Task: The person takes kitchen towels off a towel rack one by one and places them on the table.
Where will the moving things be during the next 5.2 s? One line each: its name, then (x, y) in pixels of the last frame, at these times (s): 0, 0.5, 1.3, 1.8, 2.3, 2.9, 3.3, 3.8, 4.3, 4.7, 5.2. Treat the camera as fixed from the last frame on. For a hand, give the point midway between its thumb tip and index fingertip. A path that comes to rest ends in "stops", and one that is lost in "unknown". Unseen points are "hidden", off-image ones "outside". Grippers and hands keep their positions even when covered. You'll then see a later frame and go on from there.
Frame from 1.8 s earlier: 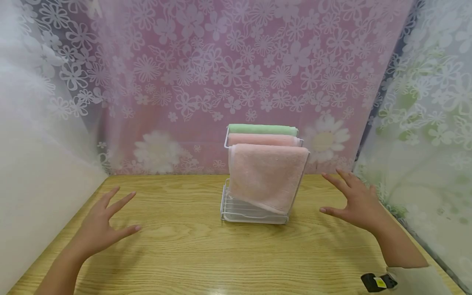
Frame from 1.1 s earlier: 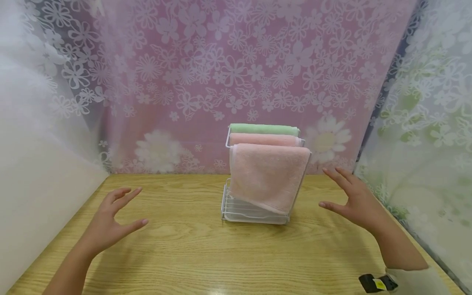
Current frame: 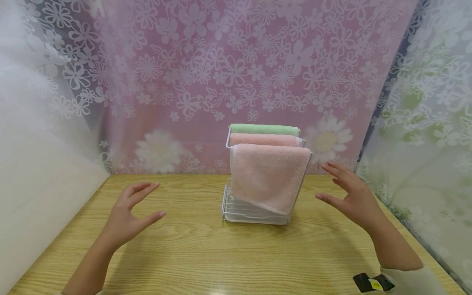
left hand: (167, 198) (176, 195) (193, 191) (203, 188) (214, 186) (226, 181) (234, 177) (245, 169) (250, 158) (253, 152) (263, 150)
right hand: (323, 181) (321, 173) (319, 165) (317, 159) (314, 157) stops

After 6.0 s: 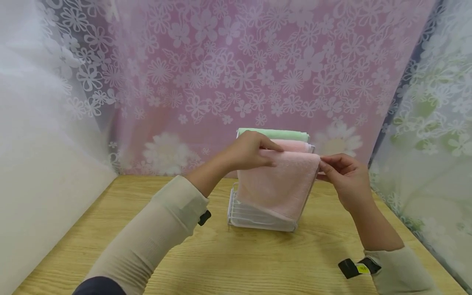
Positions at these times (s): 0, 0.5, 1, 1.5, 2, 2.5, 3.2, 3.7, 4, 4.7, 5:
pink towel: (277, 183) (276, 183) (275, 180) (274, 177) (272, 183) (267, 186) (261, 186) (256, 187) (254, 187) (248, 189) (246, 189)
left hand: (285, 158) (285, 157) (284, 152) (281, 150) (279, 155) (271, 158) (257, 164) (252, 170) (248, 176) (236, 182) (232, 184)

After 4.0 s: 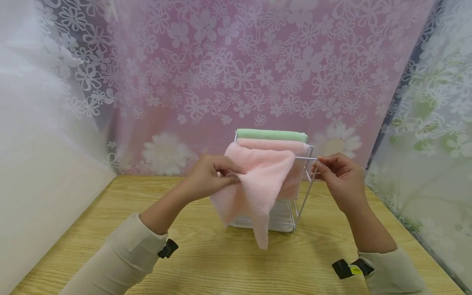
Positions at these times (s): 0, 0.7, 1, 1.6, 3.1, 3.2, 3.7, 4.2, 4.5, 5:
pink towel: (252, 188) (247, 189) (244, 190) (236, 193) (192, 227) (192, 227) (195, 218) (194, 214) (193, 209) (191, 203)
left hand: (247, 176) (235, 182) (230, 184) (222, 185) (202, 194) (202, 196) (201, 190) (200, 184) (199, 179) (198, 174)

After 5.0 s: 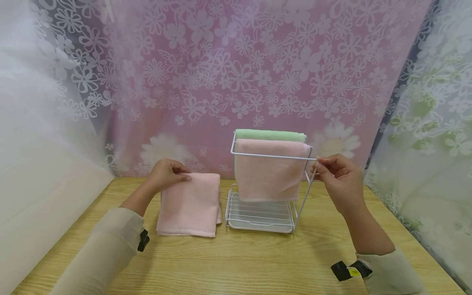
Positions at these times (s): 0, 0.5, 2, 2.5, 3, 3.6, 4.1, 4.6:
left hand: (196, 175) (198, 172) (200, 172) (203, 170) (208, 170) (211, 171) (212, 172) (215, 171)

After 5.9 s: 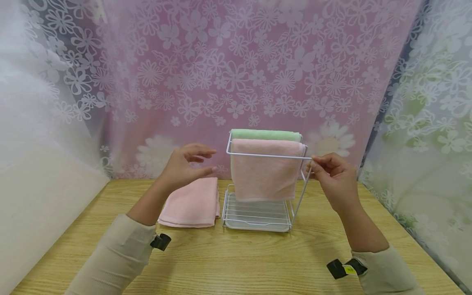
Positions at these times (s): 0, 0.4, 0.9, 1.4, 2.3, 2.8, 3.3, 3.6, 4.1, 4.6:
left hand: (221, 161) (225, 158) (232, 154) (238, 150) (256, 146) (261, 140) (261, 139) (262, 139) (265, 144) (269, 146)

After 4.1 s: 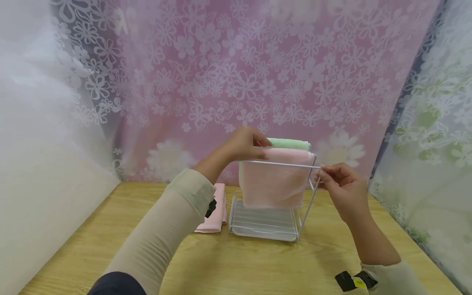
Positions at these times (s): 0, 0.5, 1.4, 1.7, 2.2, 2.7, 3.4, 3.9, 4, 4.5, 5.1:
pink towel: (274, 178) (274, 178) (273, 175) (272, 173) stops

